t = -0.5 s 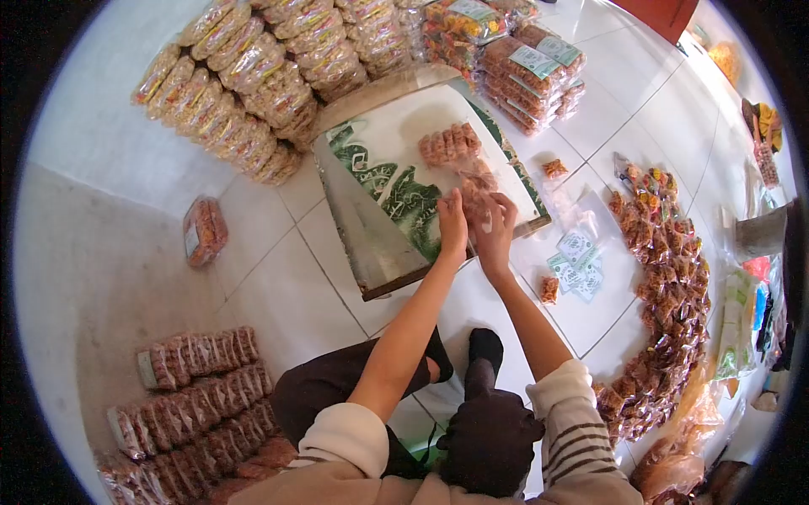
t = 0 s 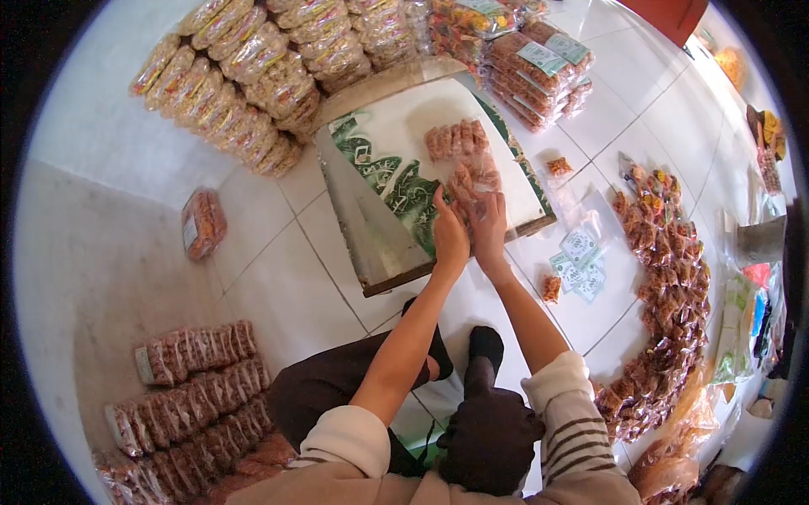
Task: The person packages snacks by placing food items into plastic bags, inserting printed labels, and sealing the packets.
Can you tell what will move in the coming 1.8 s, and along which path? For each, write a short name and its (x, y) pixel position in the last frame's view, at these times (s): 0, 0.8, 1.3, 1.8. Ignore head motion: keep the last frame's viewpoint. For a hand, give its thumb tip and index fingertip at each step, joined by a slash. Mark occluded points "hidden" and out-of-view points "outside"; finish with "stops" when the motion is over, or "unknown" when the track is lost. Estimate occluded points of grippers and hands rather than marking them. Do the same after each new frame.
small packet of brown snacks: (551, 288) (551, 288) (555, 285) (643, 252)
left hand: (457, 206)/(445, 190) (547, 278)/(553, 263) (549, 285)/(541, 271) (633, 247)/(626, 230)
right hand: (468, 210)/(478, 187) (572, 308)/(571, 301) (556, 290)/(562, 283) (640, 266)/(638, 245)

